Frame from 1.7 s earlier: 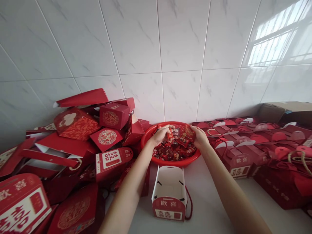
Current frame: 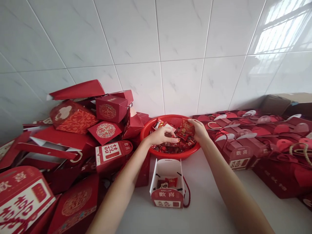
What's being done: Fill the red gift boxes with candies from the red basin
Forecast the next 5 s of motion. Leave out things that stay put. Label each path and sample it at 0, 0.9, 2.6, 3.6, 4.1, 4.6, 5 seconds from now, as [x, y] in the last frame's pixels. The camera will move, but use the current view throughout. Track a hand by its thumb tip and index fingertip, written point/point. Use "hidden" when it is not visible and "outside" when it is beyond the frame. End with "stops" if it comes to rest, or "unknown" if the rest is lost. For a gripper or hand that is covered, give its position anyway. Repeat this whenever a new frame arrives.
red gift box with cord handles: [167, 185] [167, 188] [163, 201] [158, 201] [161, 207] outside outside
handful of red and orange wrapped candies: [186, 130] [163, 163] hidden hidden hidden hidden hidden
left hand: [180, 142]/[173, 141] [149, 181]/[162, 167] [170, 202]/[163, 184] [168, 193]/[167, 178] [157, 189]/[171, 175] [194, 233]/[207, 179] [194, 232]/[208, 183]
right hand: [186, 120]/[189, 120] [162, 156]/[159, 153] [178, 173]/[176, 175] [193, 180]/[199, 185] [176, 193]/[174, 190] [174, 187]/[174, 184] [226, 174]/[220, 170]

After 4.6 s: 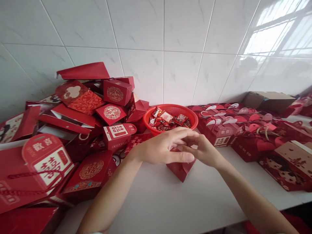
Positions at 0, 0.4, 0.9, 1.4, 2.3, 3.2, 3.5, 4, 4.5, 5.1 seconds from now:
red gift box with cord handles: [181, 165] [200, 168] [206, 169] [231, 153] [232, 148] stops
red gift box with cord handles: [118, 135] [118, 135] [118, 135] [118, 135] [118, 135] [118, 135] [114, 136] [130, 130] [156, 133] [171, 149]
flat red box with gold lettering: [138, 143] [138, 143] [138, 143] [138, 143] [138, 143] [138, 143] [138, 143] [160, 142] [149, 143] [138, 144]
left hand: [195, 159]/[202, 137] [195, 159]/[203, 138] [187, 173]/[191, 165] [184, 171]/[187, 162] [184, 166]/[187, 159] [136, 132]/[131, 125] [131, 125]/[130, 128] [117, 109]/[115, 113] [139, 107]/[138, 113] [170, 132]/[168, 137]
right hand: [178, 147]/[178, 146] [213, 138]/[209, 138] [201, 168]/[201, 153] [226, 147]/[231, 136] [213, 140]/[217, 129] [167, 176]/[161, 175] [166, 177]/[161, 177] [168, 168]/[163, 169] [162, 168]/[156, 168] [181, 142]/[180, 146]

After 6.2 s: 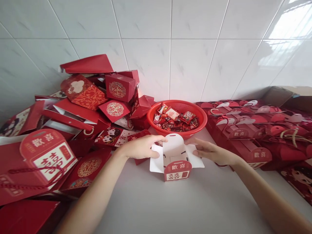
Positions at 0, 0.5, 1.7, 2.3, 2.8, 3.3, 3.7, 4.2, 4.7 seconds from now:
left hand: [157, 156]/[168, 141] [159, 165]/[162, 149] [175, 136]/[178, 133] [178, 132]/[180, 128] [179, 130]/[181, 123] [177, 128]/[183, 120] [179, 124]/[183, 110] [178, 123]/[182, 106] [181, 121]/[178, 105]
right hand: [193, 152]/[183, 146] [189, 151]/[179, 146] [177, 121]/[179, 122] [179, 119]/[180, 123] [178, 122]/[176, 122] [176, 121]/[176, 119] [178, 117]/[179, 114] [180, 112]/[182, 114] [180, 110]/[182, 114]

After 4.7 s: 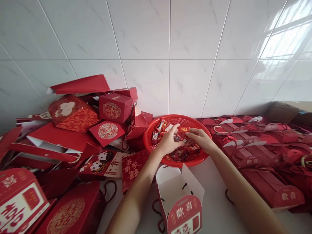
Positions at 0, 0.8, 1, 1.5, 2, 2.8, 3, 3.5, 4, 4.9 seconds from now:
handful of red and orange wrapped candies: [181, 134] [179, 135] [180, 135] [181, 133] [188, 135] [189, 132] [191, 134] [197, 133] stops
left hand: [184, 143]/[180, 124] [182, 141]/[181, 131] [182, 140]/[183, 132] [181, 133]/[181, 130] [182, 134]/[181, 132] [179, 130]/[180, 137] [177, 144]/[180, 144] [181, 159]/[184, 153] [190, 154]/[191, 150] [187, 158]/[193, 149]
right hand: [183, 133]/[185, 136] [182, 134]/[182, 137] [181, 137]/[181, 138] [185, 133]/[185, 135] [188, 126]/[191, 132] [187, 127]/[190, 129] [189, 126]/[191, 127] [197, 124]/[200, 126] [197, 126]/[200, 127] [196, 127]/[198, 127]

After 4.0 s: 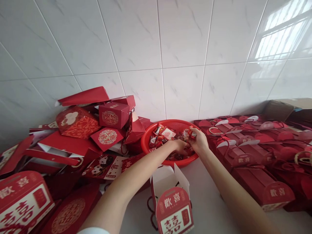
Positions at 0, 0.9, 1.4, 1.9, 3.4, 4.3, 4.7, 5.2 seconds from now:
red gift box with cord handles: [171, 200] [171, 200] [171, 200] [171, 200] [171, 200] [171, 200] [181, 219] [188, 228]
handful of red and orange wrapped candies: [189, 135] [188, 135] [188, 135] [188, 136] [181, 132] [173, 144] [171, 182] [177, 208]
left hand: [186, 156]/[187, 152] [183, 159]/[190, 150] [184, 156]/[189, 154] [190, 148]/[187, 148] [172, 127]/[172, 122] [169, 143]/[170, 140] [152, 187]/[158, 182] [167, 198]/[165, 202]
right hand: [189, 128]/[192, 129] [188, 129]/[191, 129] [187, 129]/[191, 129] [187, 129]/[191, 130] [185, 130]/[188, 130] [176, 139]/[180, 132] [169, 183]/[168, 182] [178, 206]/[172, 203]

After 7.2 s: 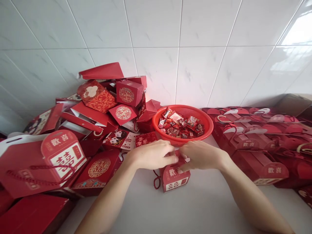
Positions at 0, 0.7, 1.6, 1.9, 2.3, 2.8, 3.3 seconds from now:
red gift box with cord handles: [175, 174] [174, 172] [177, 169] [181, 169] [189, 164] [188, 162] [216, 130]
left hand: [177, 159]/[171, 163] [172, 173]/[170, 157] [177, 153]/[182, 140] [180, 151]/[191, 138] [191, 148]/[198, 127] [196, 149]/[198, 124] [218, 187]/[229, 193]
right hand: [178, 171]/[189, 166] [189, 172]/[191, 167] [183, 166]/[178, 162] [186, 167]/[181, 163] [185, 147]/[191, 150] [195, 137]/[197, 142] [227, 98]/[229, 102]

